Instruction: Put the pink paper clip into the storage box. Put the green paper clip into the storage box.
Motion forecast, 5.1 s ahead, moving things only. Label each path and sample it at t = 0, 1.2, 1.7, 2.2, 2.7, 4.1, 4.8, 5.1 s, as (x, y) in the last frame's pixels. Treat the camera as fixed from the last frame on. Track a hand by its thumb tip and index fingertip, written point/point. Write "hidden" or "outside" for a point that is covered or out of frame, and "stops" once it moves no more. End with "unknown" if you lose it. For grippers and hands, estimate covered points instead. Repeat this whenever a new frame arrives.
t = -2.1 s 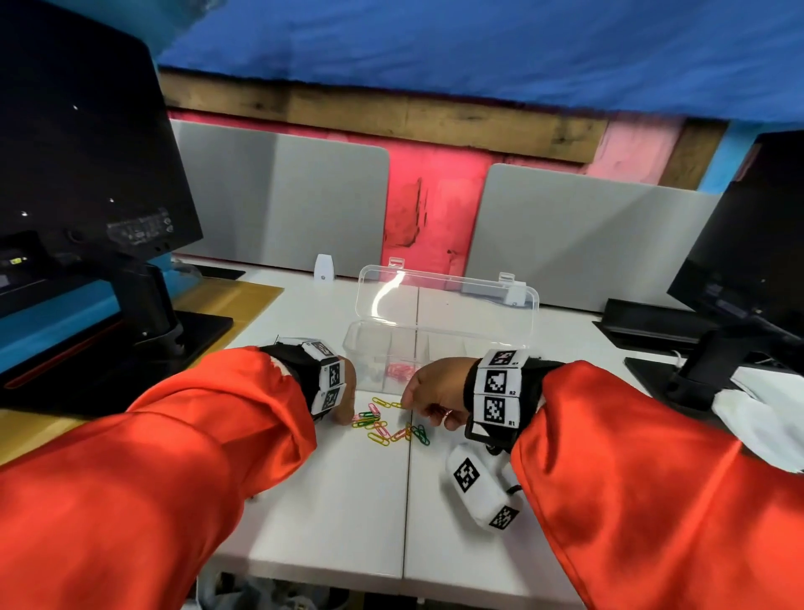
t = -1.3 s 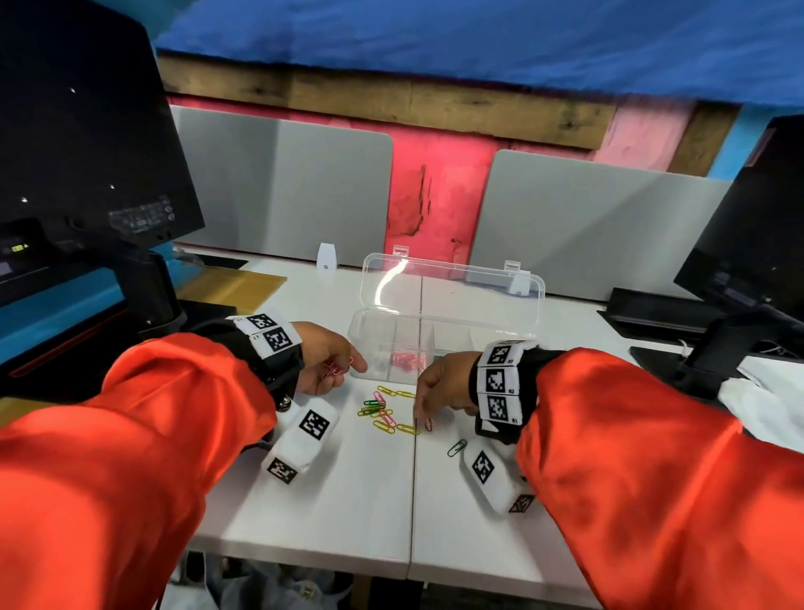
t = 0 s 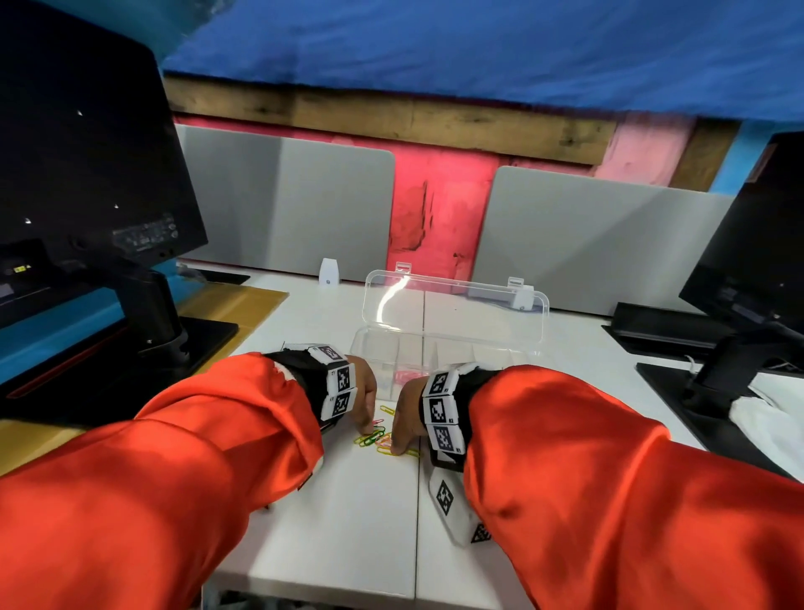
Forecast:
bunch of pink paper clips: hidden (466, 375) (442, 328) hidden hidden hidden hidden hidden
left hand: (374, 432)/(370, 422) (371, 361)/(396, 355) (402, 319)/(419, 310) (359, 322)/(359, 305) (362, 347)/(363, 346) (365, 344)/(345, 341) (386, 440)/(382, 426) (376, 437)/(376, 429)
right hand: (386, 452)/(401, 435) (478, 373)/(448, 369) (463, 331)/(435, 323) (447, 332)/(432, 324) (477, 433)/(463, 430) (474, 465)/(481, 463) (448, 430)/(441, 437) (456, 462)/(470, 452)

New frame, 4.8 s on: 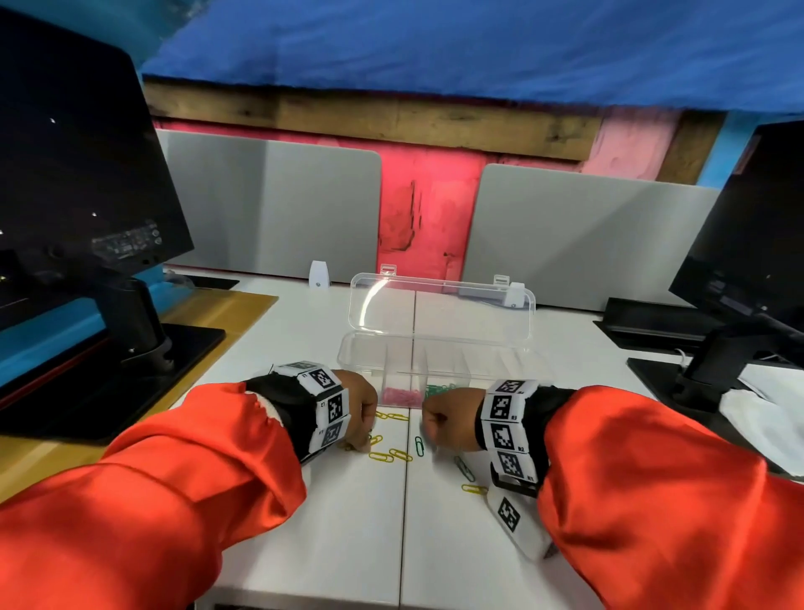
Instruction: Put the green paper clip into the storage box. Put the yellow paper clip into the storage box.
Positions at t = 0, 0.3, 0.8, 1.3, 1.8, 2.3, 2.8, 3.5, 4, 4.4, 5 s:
bunch of green paper clips: (465, 469) (465, 474) hidden hidden hidden (503, 357) (495, 355) hidden hidden hidden hidden
left hand: (373, 444)/(369, 430) (363, 441)/(364, 433) (348, 423)/(345, 421) (349, 402)/(349, 384) (354, 401)/(359, 402) (365, 412)/(359, 413) (368, 416)/(358, 420) (445, 345)/(438, 345) (359, 388)/(349, 382) (338, 426)/(345, 407) (357, 424)/(346, 407)
right hand: (436, 432)/(428, 440) (444, 465)/(458, 454) (455, 440)/(458, 438) (427, 449)/(411, 442) (440, 439)/(458, 451) (489, 357)/(482, 353) (491, 351)/(476, 350) (478, 341)/(460, 338) (486, 413)/(473, 421) (458, 492)/(465, 473) (472, 485)/(482, 480)

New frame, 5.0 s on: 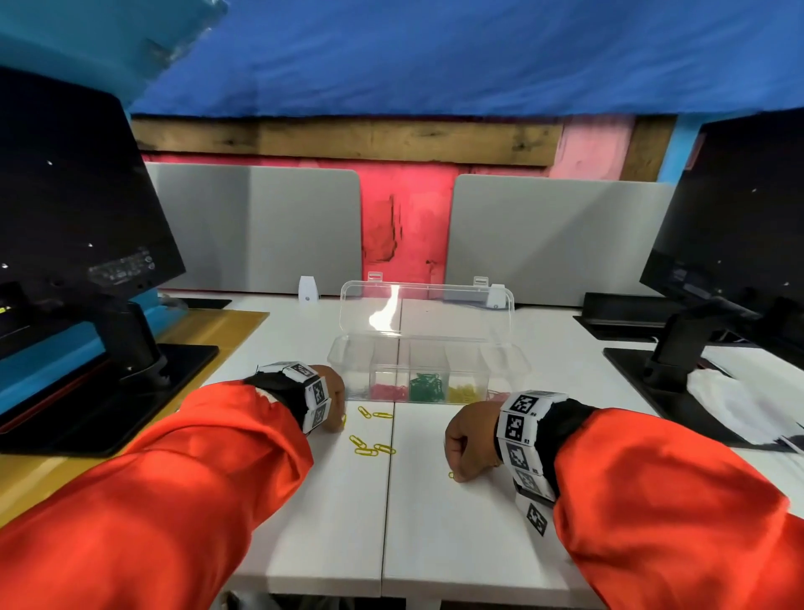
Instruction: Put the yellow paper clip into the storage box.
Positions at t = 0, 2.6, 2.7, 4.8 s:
bunch of yellow paper clips: (374, 414) (341, 444) (333, 446) (315, 427)
bunch of yellow paper clips: (452, 475) (381, 457) (378, 454) hidden
left hand: (344, 425)/(334, 410) (328, 447)/(327, 439) (316, 446)/(321, 444) (327, 420)/(320, 418)
right hand: (452, 472)/(458, 465) (381, 459)/(374, 446) (382, 456)/(380, 450) (389, 422)/(397, 419)

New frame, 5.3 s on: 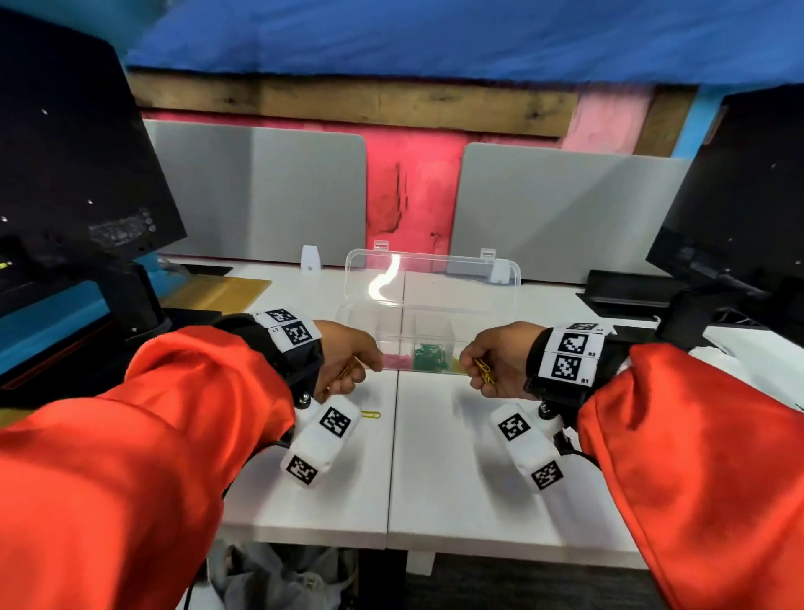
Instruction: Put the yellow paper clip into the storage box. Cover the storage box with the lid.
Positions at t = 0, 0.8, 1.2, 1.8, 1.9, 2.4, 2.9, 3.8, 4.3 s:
clear plastic storage box lid: (432, 282) (432, 282) (432, 282) (432, 282) (439, 284) (432, 286) (435, 289) (428, 323) (430, 324)
bunch of yellow paper clips: (359, 363) (420, 330) (448, 315) hidden hidden hidden hidden hidden hidden
bunch of yellow paper clips: (484, 371) (532, 367) (512, 318) hidden hidden hidden hidden hidden hidden
left hand: (374, 364)/(374, 373) (383, 394)/(386, 392) (453, 309)/(464, 308) (433, 266)/(439, 264) (401, 255)/(405, 254) (347, 292)/(345, 270) (370, 266)/(365, 272) (358, 349)/(369, 313) (378, 337)/(369, 314)
right hand: (472, 356)/(466, 364) (547, 370)/(510, 360) (531, 324)/(501, 310) (504, 289)/(499, 280) (529, 285)/(517, 277) (519, 309)/(514, 289) (526, 307)/(517, 289) (496, 359)/(493, 322) (501, 341)/(494, 322)

